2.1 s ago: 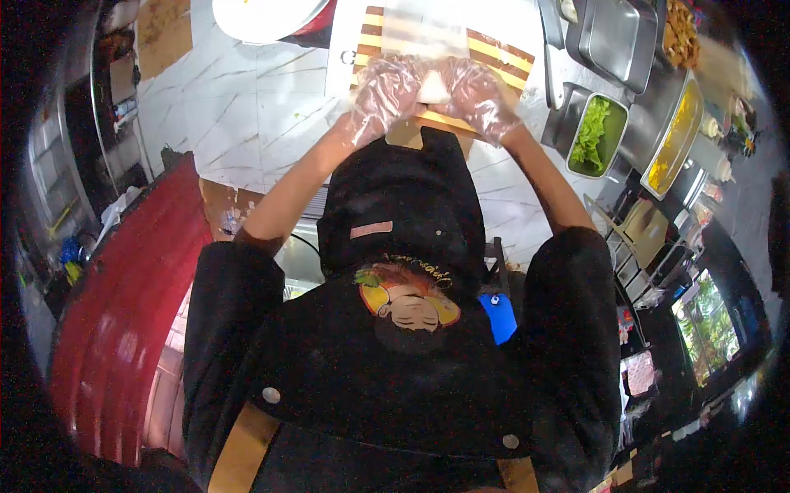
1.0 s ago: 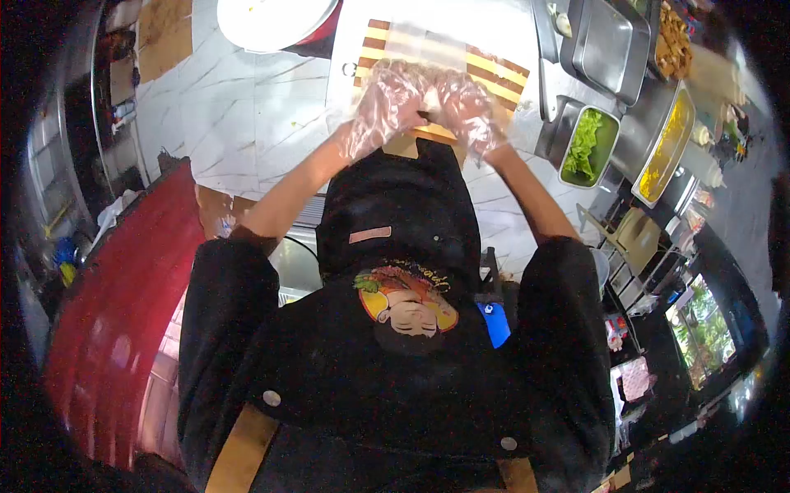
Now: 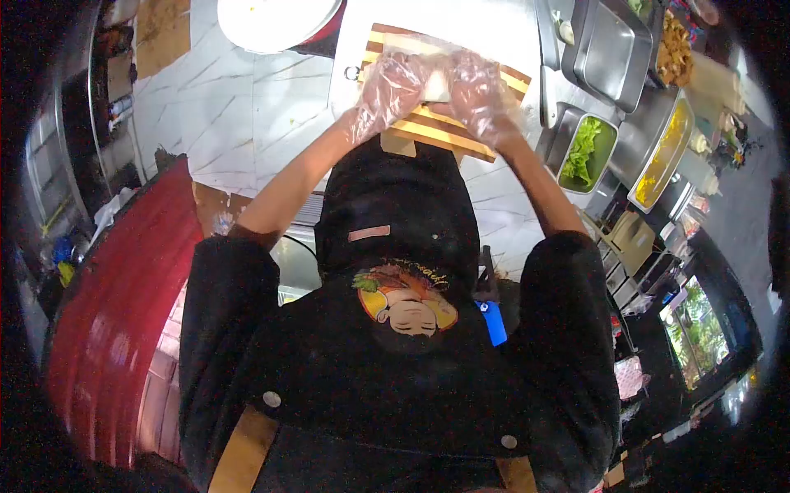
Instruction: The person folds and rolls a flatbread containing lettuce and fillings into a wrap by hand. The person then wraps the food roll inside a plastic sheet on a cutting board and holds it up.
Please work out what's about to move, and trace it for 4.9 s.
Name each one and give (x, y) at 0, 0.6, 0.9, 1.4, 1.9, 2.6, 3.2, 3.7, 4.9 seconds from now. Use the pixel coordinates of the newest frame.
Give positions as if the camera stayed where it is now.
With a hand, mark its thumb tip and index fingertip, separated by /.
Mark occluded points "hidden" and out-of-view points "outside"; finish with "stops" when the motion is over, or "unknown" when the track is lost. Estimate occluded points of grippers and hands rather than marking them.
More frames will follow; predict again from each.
rolled flatbread wrap: (436, 85) (431, 77) (428, 70) (423, 67) (395, 60) (490, 119) (656, 78) (681, 51) outside
left hand: (420, 87)/(423, 69) (425, 87)/(426, 55) (421, 79)/(422, 56) (415, 69)/(421, 43) (421, 63)/(405, 48) (507, 78)/(509, 48) (416, 84)/(415, 68) (395, 109)/(390, 90) unknown
right hand: (434, 97)/(445, 58) (431, 102)/(443, 61) (428, 92)/(444, 51) (429, 88)/(442, 56) (406, 93)/(423, 79) (525, 82)/(534, 59) (681, 81)/(660, 52) (706, 58)/(685, 32) (745, 185)/(721, 102)

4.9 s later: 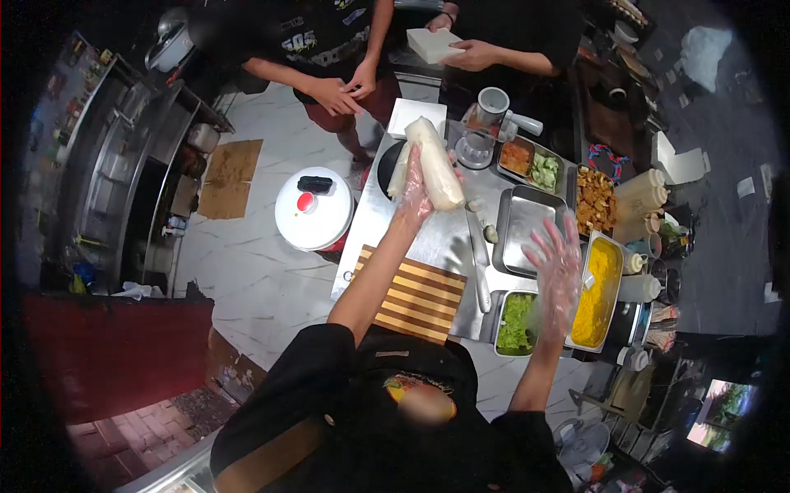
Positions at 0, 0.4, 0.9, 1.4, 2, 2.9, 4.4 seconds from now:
rolled flatbread wrap: (434, 164) (419, 160) (422, 218) (410, 283) (389, 260) (479, 218) (569, 203)
left hand: (413, 144)/(444, 147) (398, 139)/(430, 145) (405, 192)/(432, 203) (408, 279)/(408, 265) (372, 269)/(374, 257) (466, 220)/(464, 206) (566, 206)/(558, 196)
right hand: (578, 254)/(567, 217) (570, 308)/(560, 276) (488, 262)/(483, 236) (423, 269)/(416, 265) (412, 251)/(410, 242) (521, 217)/(510, 204) (600, 206)/(583, 196)

